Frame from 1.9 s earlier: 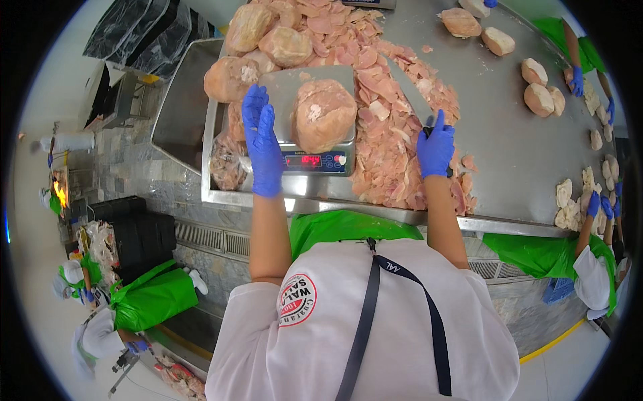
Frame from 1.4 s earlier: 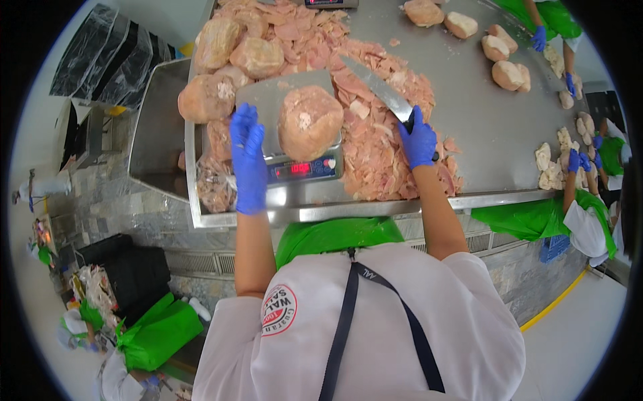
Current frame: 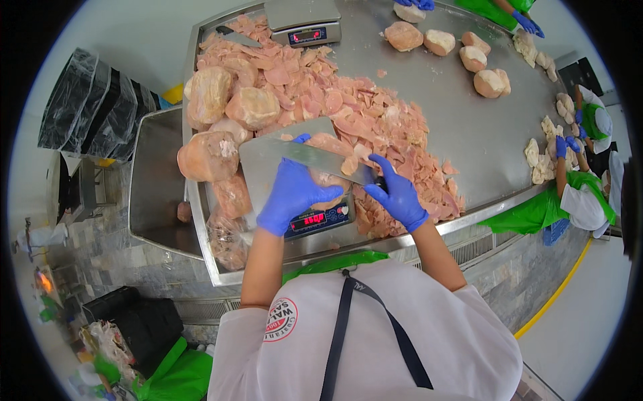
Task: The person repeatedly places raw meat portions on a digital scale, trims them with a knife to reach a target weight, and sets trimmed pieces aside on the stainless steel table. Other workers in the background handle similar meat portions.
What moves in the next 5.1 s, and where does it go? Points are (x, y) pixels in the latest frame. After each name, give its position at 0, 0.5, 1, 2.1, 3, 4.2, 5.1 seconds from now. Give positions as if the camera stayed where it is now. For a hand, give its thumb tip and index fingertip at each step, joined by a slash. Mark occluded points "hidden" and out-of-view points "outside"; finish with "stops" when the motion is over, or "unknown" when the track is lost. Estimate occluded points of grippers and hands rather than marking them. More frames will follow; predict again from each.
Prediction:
large knife with black handle: (332, 163) (311, 169) (290, 168) (263, 147) (390, 113) (278, 162) (289, 153)
round pink meat portion: (325, 168) (315, 154) (318, 157) (311, 179) (306, 177) (296, 172) (300, 174)
left hand: (342, 191)/(311, 137) (319, 180)/(292, 134) (319, 174)/(309, 133) (309, 182)/(306, 141) (272, 202)/(244, 165) (298, 179)/(278, 142) (315, 176)/(285, 136)
right hand: (362, 188)/(372, 158) (349, 192)/(351, 158) (332, 180)/(339, 135) (317, 163)/(311, 122) (398, 125)/(367, 135) (317, 185)/(320, 142) (330, 182)/(334, 146)

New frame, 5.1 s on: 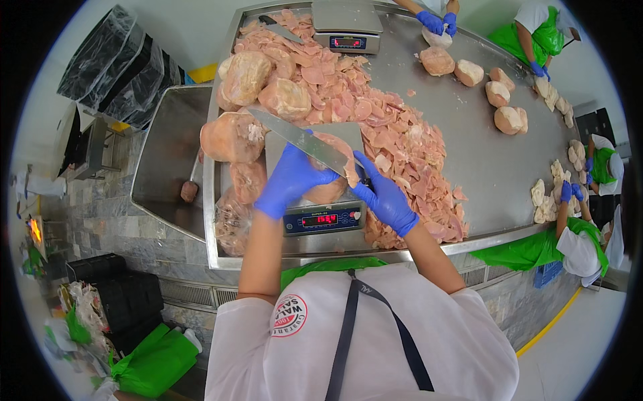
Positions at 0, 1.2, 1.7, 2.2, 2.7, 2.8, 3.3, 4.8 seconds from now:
large knife with black handle: (316, 148) (341, 135) (331, 153) (334, 102) (349, 182) (345, 180) (361, 175) (357, 145)
round pink meat portion: (325, 170) (361, 176) (347, 166) (346, 169) (355, 165) (357, 165) (359, 170) (364, 191)
left hand: (339, 175)/(315, 132) (365, 199)/(339, 146) (355, 184)/(338, 135) (346, 186)/(331, 137) (360, 170)/(335, 137) (363, 171)/(339, 135) (363, 172)/(347, 141) (369, 189)/(365, 154)
right hand: (352, 184)/(360, 151) (371, 166)/(381, 139) (373, 174)/(373, 144) (359, 136)/(360, 122) (368, 216)/(383, 183) (364, 213)/(385, 180) (375, 209)/(387, 176) (382, 189)/(388, 151)

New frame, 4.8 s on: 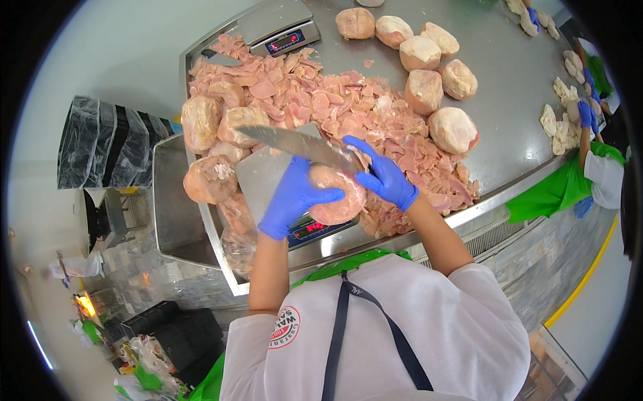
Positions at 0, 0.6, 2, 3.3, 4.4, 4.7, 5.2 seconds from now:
large knife with black handle: (313, 149) (294, 169) (301, 183) (370, 86) (283, 164) (293, 145) (297, 137)
round pink meat portion: (335, 193) (332, 199) (311, 167) (305, 176) stops
left hand: (337, 190)/(325, 154) (337, 199)/(330, 159) (321, 188)/(288, 141) (260, 204)/(226, 169) (312, 186)/(281, 145) (309, 194)/(282, 147) (319, 180)/(273, 138)
right hand: (354, 184)/(350, 140) (340, 180)/(329, 144) (345, 212)/(352, 172) (386, 146)/(390, 117) (324, 192)/(332, 153) (329, 184)/(327, 157) (328, 176)/(329, 146)

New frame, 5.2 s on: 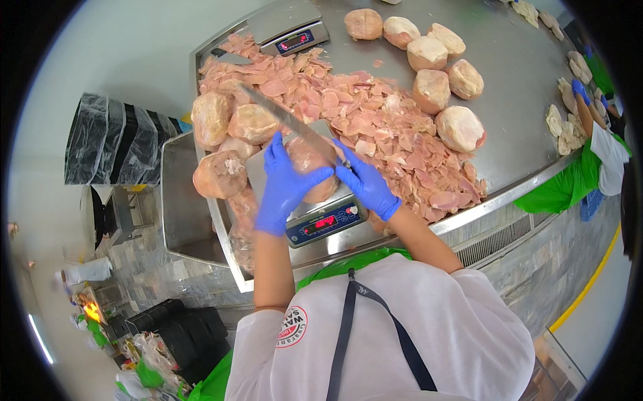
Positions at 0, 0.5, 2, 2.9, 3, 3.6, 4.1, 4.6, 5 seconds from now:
large knife with black handle: (306, 133) (308, 128) (323, 133) (320, 121) (323, 96) (331, 180) (304, 156) (294, 142) (300, 127)
round pink meat portion: (311, 168) (317, 168) (323, 159) (324, 163) (339, 170) (329, 160) (327, 156) (309, 167) (308, 164)
left hand: (328, 176)/(282, 134) (329, 184)/(300, 134) (333, 183)/(314, 132) (333, 191)/(324, 137) (344, 196)/(336, 140) (335, 177)/(308, 133) (337, 183)/(315, 136) (315, 180)/(301, 130) (305, 181)/(304, 131)
right hand: (337, 172)/(338, 143) (346, 165)/(337, 143) (347, 168)/(336, 141) (337, 139)/(327, 139) (344, 126)/(330, 128) (369, 203)/(377, 155) (342, 183)/(345, 141) (321, 166)/(324, 129) (328, 158)/(330, 128)

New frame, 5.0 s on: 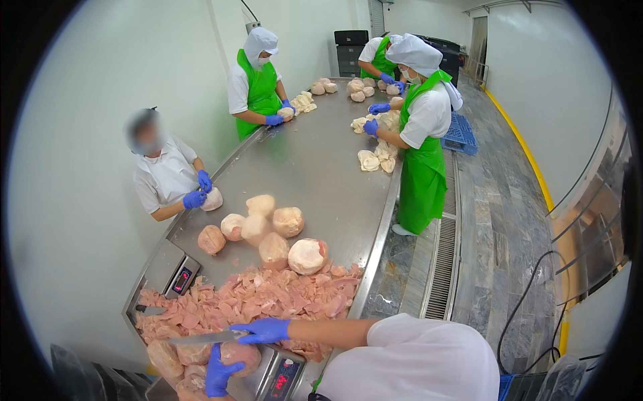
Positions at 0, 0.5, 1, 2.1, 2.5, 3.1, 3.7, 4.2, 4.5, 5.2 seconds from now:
large knife with black handle: (213, 337) (267, 314) (280, 309) (280, 309) (280, 309) (280, 309) (279, 307) (270, 302) (267, 300) (251, 365)
round meat portion with white fat cap: (307, 257) (307, 257) (307, 257) (308, 261) (293, 276) (233, 381) (240, 372) (240, 367) (240, 359) (247, 353)
left hand: (244, 366)/(222, 338) (239, 372)/(205, 361) (228, 400)/(219, 393) outside (252, 372)/(251, 357) (214, 388)/(210, 382) outside (254, 377)/(234, 359) (240, 362)/(213, 361) (251, 359)/(221, 353)
right hand: (241, 344)/(233, 326) (292, 323)/(289, 298) (269, 306)/(264, 294) (311, 254)/(311, 250) (308, 268)/(299, 260) (225, 362)/(222, 355) (304, 320)/(293, 296) (301, 318)/(285, 300) (291, 315)/(290, 303) (283, 363)/(268, 337)

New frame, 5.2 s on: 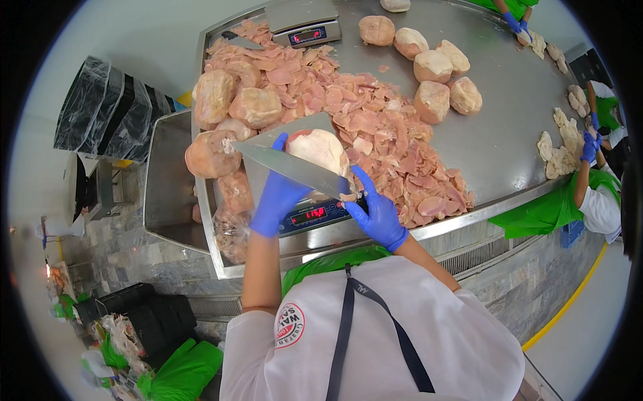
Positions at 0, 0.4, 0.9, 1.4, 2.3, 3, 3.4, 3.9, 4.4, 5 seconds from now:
large knife with black handle: (309, 174) (308, 165) (313, 150) (358, 126) (348, 146) (288, 112) (327, 144) (329, 126) (282, 111) (323, 135)
round meat portion with white fat cap: (318, 158) (317, 164) (316, 165) (312, 165) (300, 158) (300, 157) (300, 158) (298, 155) (301, 157) (313, 168)
left hand: (319, 171)/(292, 137) (322, 170)/(303, 130) (317, 158)/(313, 128) (279, 145)/(266, 126) (314, 169)/(277, 127) (315, 163)/(279, 122) (316, 160)/(283, 124) (313, 161)/(284, 124) (317, 159)/(290, 127) (323, 160)/(306, 134)
right hand: (346, 206)/(359, 167) (351, 186)/(361, 151) (348, 174)/(349, 142) (361, 148)/(363, 129) (387, 195)/(368, 163) (342, 157)/(311, 126) (357, 196)/(345, 156) (367, 176)/(350, 143) (333, 156)/(305, 125) (349, 178)/(338, 141)

